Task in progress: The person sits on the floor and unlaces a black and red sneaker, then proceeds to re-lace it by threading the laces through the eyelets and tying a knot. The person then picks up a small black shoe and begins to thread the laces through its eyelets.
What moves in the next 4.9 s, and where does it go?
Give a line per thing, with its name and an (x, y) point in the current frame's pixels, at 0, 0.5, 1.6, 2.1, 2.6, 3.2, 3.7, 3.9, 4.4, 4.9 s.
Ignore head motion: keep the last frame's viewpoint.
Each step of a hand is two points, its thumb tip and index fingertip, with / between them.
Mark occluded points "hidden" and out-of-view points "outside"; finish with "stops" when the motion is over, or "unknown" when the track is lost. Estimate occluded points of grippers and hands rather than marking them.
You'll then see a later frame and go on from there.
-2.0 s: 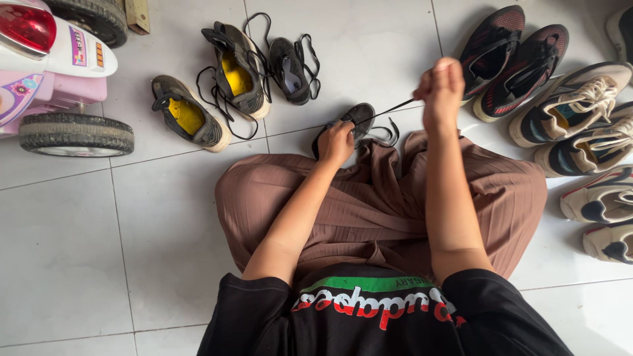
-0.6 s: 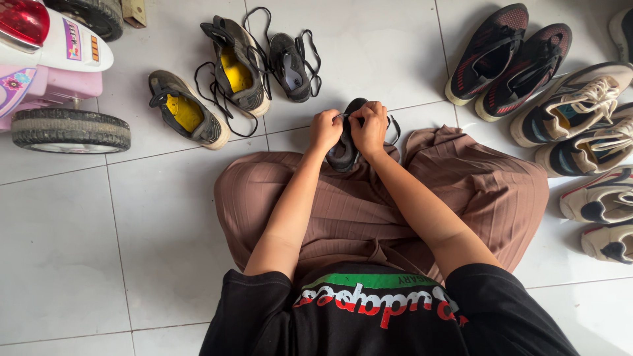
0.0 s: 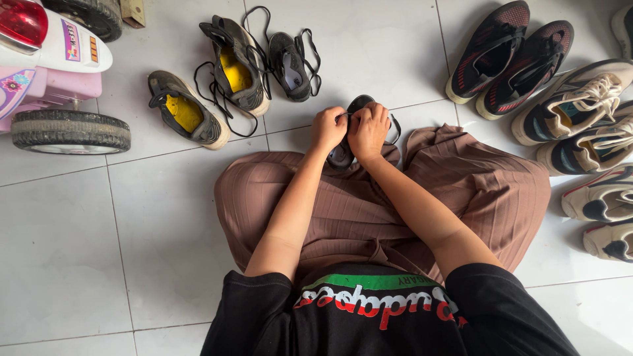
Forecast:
small black shoe: (348, 136) (348, 137) (345, 132) (331, 133) (331, 133) (331, 133) (331, 133) (331, 133) (335, 130) (333, 135)
black shoelace: (395, 129) (397, 128) (412, 94) (360, 108) (362, 116) (383, 116) (354, 132) (363, 115) (365, 113) (366, 104)
left hand: (345, 115)/(345, 114) (345, 116)/(348, 112) (335, 120)/(342, 120) (356, 112)/(355, 85) (336, 118)/(330, 117) (337, 94)/(337, 98) (356, 112)/(354, 116) (330, 98)/(340, 99) (332, 107)/(331, 109) (331, 100)/(327, 100)
right hand: (354, 117)/(357, 115) (353, 118)/(357, 115) (517, 60)/(512, 60) (361, 99)/(361, 96) (393, 123)/(394, 121) (434, 68)/(438, 67) (350, 109)/(345, 102) (359, 102)/(354, 100) (368, 100)/(365, 98) (381, 95)/(377, 91)

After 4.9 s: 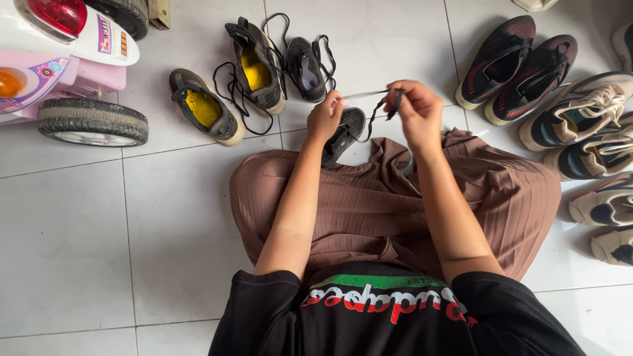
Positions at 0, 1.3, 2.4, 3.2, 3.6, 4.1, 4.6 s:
black shoelace: (378, 103) (395, 99) (400, 113) (385, 132) (374, 127) (349, 111) (350, 109)
left hand: (343, 100)/(339, 100) (375, 113)/(373, 112) (353, 141)/(347, 139) (346, 134)/(343, 128) (338, 127)/(339, 122) (339, 123)/(343, 122) (347, 122)/(342, 128)
right hand: (394, 92)/(390, 89) (421, 74)/(417, 74) (445, 78)/(449, 82) (437, 125)/(439, 123) (368, 113)/(368, 109) (354, 131)/(355, 129) (355, 130)/(356, 129)

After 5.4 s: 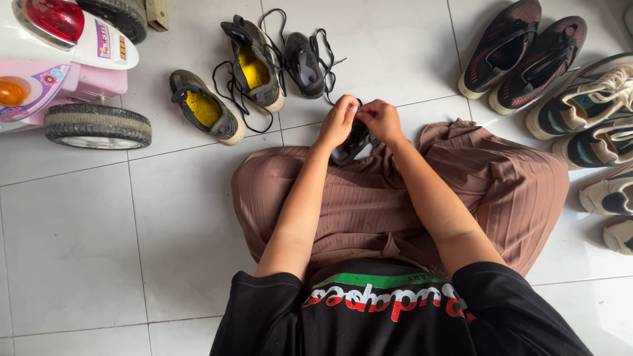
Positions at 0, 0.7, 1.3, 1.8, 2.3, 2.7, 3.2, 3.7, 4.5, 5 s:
small black shoe: (353, 141) (361, 134) (361, 136) (361, 136) (356, 136) (355, 138) (352, 139) (373, 129) (376, 129) (378, 130)
black shoelace: (357, 109) (367, 102) (360, 105) (367, 106) (358, 99) (351, 98) (347, 108) (383, 103) (401, 94) (420, 89)
left hand: (355, 109)/(355, 105) (364, 118)/(362, 117) (359, 117)/(355, 120) (359, 116)/(355, 122) (353, 97)/(355, 103) (342, 85)/(348, 90) (340, 99)/(330, 90) (368, 138)/(364, 131) (369, 108)/(367, 110) (379, 123)/(377, 117)
right hand: (359, 114)/(361, 110) (378, 99)/(376, 91) (391, 128)/(390, 115) (387, 112)/(390, 100) (381, 116)/(377, 103) (374, 115)/(361, 109) (369, 122)/(365, 118) (392, 107)/(397, 102) (435, 78)/(430, 84) (501, 54)/(502, 39)

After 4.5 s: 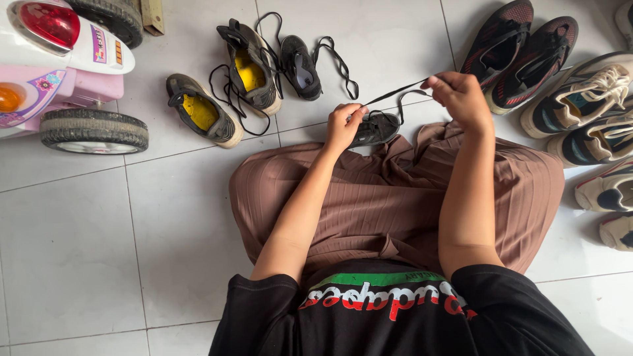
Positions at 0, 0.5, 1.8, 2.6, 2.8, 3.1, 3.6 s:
black shoelace: (396, 94) (414, 89) (383, 116) (384, 117) (385, 117) (385, 117) (365, 118)
left hand: (365, 109)/(363, 111) (375, 123)/(373, 117) (361, 133)/(363, 129) (362, 132)/(362, 127) (362, 132)/(362, 127) (362, 131)/(361, 125) (359, 124)/(358, 118)
right hand: (429, 78)/(424, 84) (493, 53)/(494, 39) (374, 129)/(368, 126) (373, 128)/(368, 124) (374, 129)/(368, 124) (373, 127)/(367, 122) (367, 126)/(364, 119)

